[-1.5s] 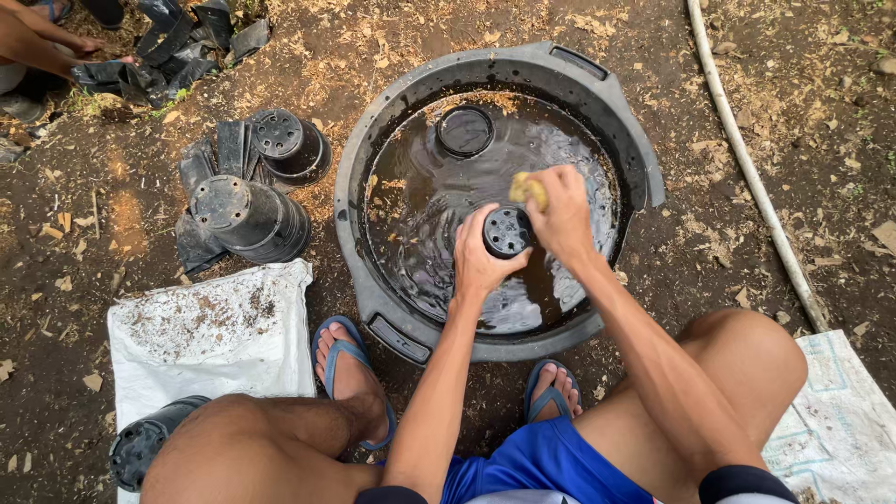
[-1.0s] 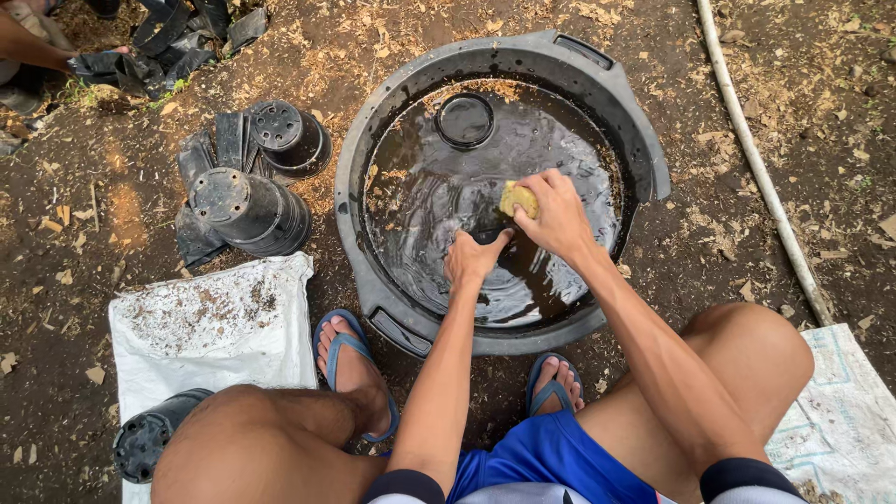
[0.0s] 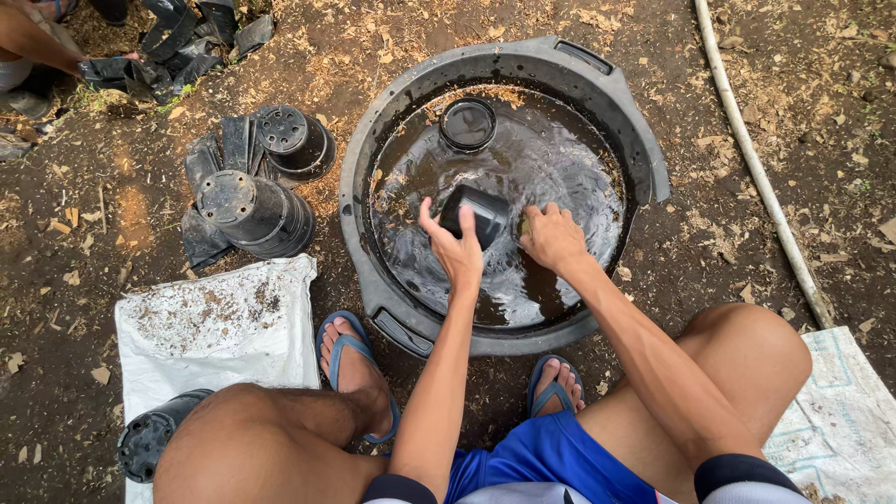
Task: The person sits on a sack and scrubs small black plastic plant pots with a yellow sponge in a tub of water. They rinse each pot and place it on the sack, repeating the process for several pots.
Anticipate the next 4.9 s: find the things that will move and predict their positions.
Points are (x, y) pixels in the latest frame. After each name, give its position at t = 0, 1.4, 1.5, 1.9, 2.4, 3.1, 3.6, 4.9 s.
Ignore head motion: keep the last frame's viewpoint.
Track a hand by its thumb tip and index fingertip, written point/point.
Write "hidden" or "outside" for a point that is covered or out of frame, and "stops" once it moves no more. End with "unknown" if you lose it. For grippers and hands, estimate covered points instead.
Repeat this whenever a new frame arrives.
yellow sponge: hidden (547, 192) (544, 196) (528, 192) (498, 205) (508, 216) (496, 242) (534, 207)
left hand: (465, 210)/(436, 201) (427, 211)/(473, 201) (428, 210)/(475, 202) (429, 209)/(476, 200) (436, 207)/(474, 198) (470, 213)/(481, 222) (461, 216)/(481, 206) (432, 214)/(464, 201)
right hand: (526, 239)/(532, 213) (543, 166)/(544, 198) (542, 168)/(544, 199) (514, 197)/(528, 182) (507, 233)/(492, 205) (511, 249)/(515, 240) (495, 258)/(490, 238) (551, 203)/(536, 202)

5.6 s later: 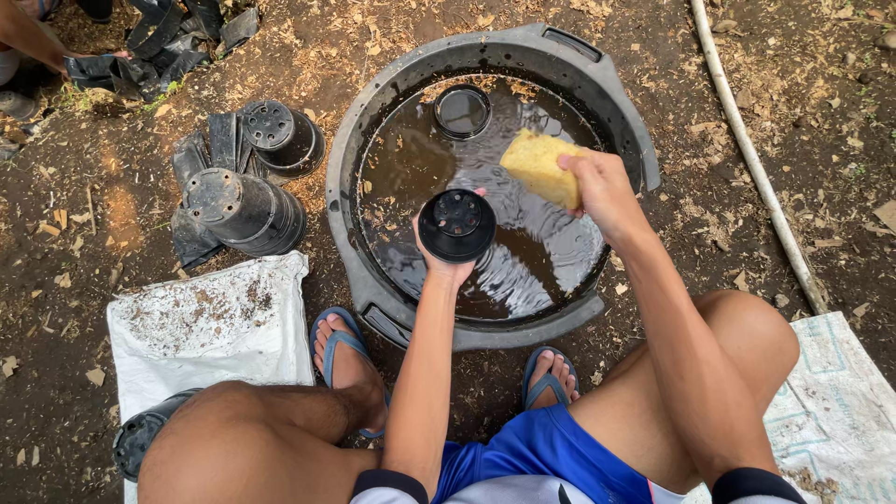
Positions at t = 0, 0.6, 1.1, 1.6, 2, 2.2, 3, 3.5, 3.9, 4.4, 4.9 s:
small black plastic plant pot: (456, 225) (490, 203) (479, 209) (479, 196) (481, 199) (483, 197) (438, 176) (444, 210) (447, 159) (466, 158) (470, 180)
yellow sponge: (545, 168) (503, 270) (527, 245) (550, 186) (563, 173) (555, 171) (539, 167) (512, 188) (501, 177) stops
left hand: (421, 205)/(462, 191) (495, 229)/(475, 184) (492, 225)/(459, 181) (495, 214)/(461, 179) (495, 214)/(465, 182) (499, 211)/(468, 177) (460, 195)/(464, 133) (444, 240)/(432, 175) (432, 201)/(449, 132) (441, 195)/(471, 136) (452, 170)/(465, 150)
right hand: (563, 162)/(551, 168) (501, 280)/(508, 260) (517, 244)/(544, 233) (552, 168)/(552, 165) (544, 157)/(547, 166) (539, 158)/(548, 168) (519, 162)/(538, 167) (499, 208)/(512, 183) (504, 178)/(497, 160) (505, 179)/(501, 157) (498, 179)/(507, 164)

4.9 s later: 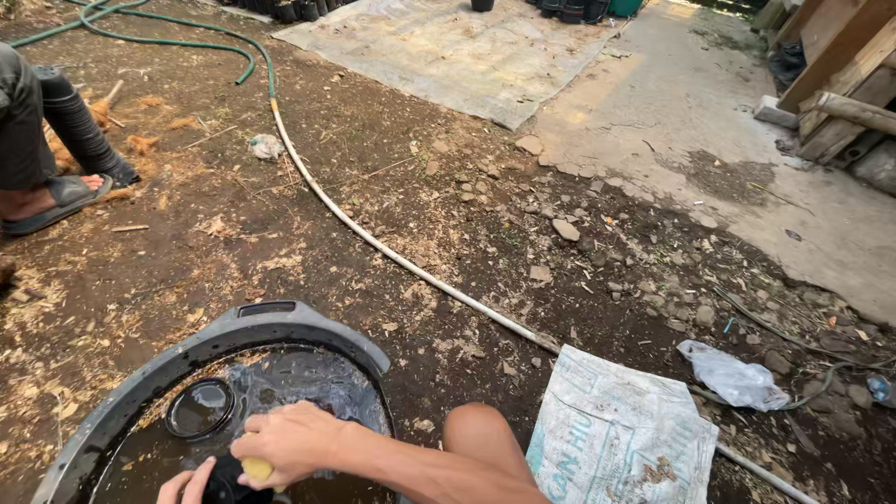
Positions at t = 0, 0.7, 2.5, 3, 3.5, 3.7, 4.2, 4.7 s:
small black plastic plant pot: (235, 483) (224, 482) hidden hidden outside outside hidden hidden
yellow sponge: (256, 466) (256, 452) hidden hidden (302, 424) (288, 436) (297, 434) (308, 424)
left hand: (214, 479)/(217, 452) outside/(189, 455) unknown
right hand: (252, 480)/(256, 456) (230, 459)/(254, 445) unknown

